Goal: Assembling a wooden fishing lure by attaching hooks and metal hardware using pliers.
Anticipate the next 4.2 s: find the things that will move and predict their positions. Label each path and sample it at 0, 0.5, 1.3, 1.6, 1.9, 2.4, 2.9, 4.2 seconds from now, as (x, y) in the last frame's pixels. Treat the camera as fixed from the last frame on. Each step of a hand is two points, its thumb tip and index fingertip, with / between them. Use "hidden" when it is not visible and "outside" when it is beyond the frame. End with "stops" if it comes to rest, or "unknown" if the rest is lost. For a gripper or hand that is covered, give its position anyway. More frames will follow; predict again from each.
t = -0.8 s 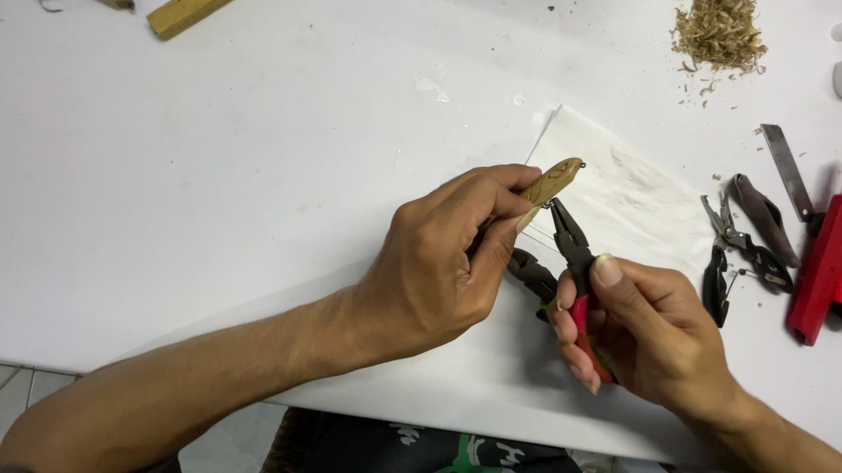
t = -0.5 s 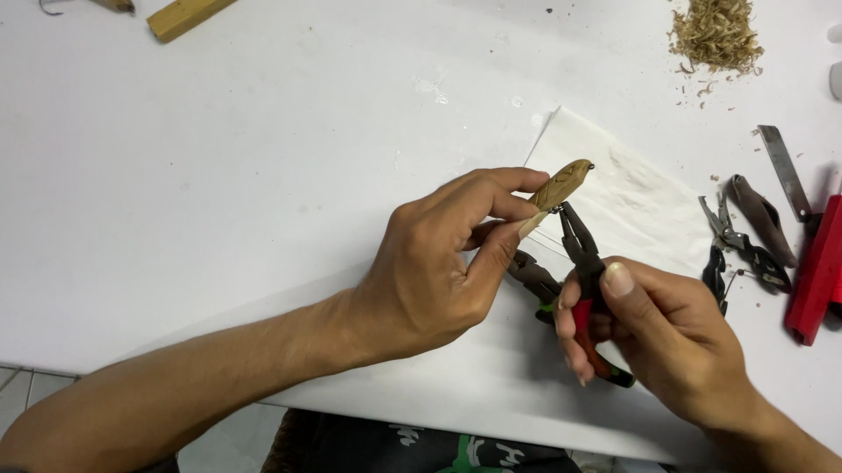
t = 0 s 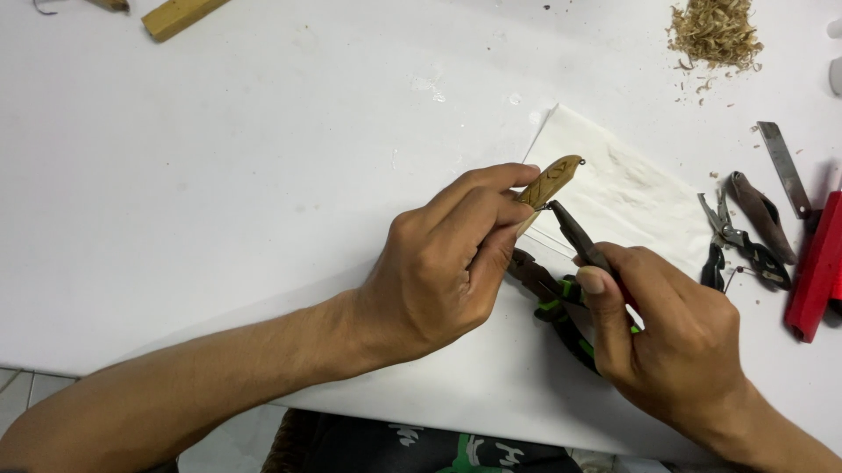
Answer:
carved wooden fishing lure with hooks: (538, 192) (547, 194) (540, 191) (547, 197) (546, 197) (550, 198) (559, 203) (593, 189)
red-handled needle-nose pliers: (600, 267) (588, 286) (585, 275) (588, 288) (587, 281) (651, 223) (658, 230) (658, 230)
left hand: (509, 214)/(517, 218) (510, 218)/(526, 218) (506, 217)/(516, 215) (508, 223)/(529, 219) (520, 217)/(531, 212) (522, 199)/(524, 201) (531, 194)/(527, 198) (540, 196)/(527, 129)
right hand: (595, 275)/(592, 261) (612, 272)/(571, 319) (598, 275)/(561, 311) (612, 280)/(567, 322) (605, 279)/(554, 302) (634, 232)/(657, 189) (576, 257)/(575, 210) (613, 210)/(611, 191)

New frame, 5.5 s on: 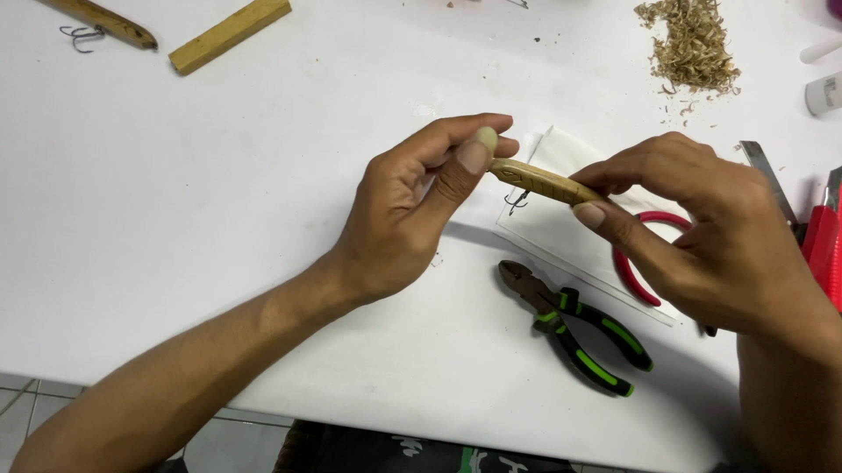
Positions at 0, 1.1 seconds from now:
carved wooden fishing lure with hooks: (553, 187) (528, 175)
left hand: (480, 153)/(509, 123) (452, 103)/(478, 130)
right hand: (580, 212)/(578, 185) (546, 183)/(542, 170)

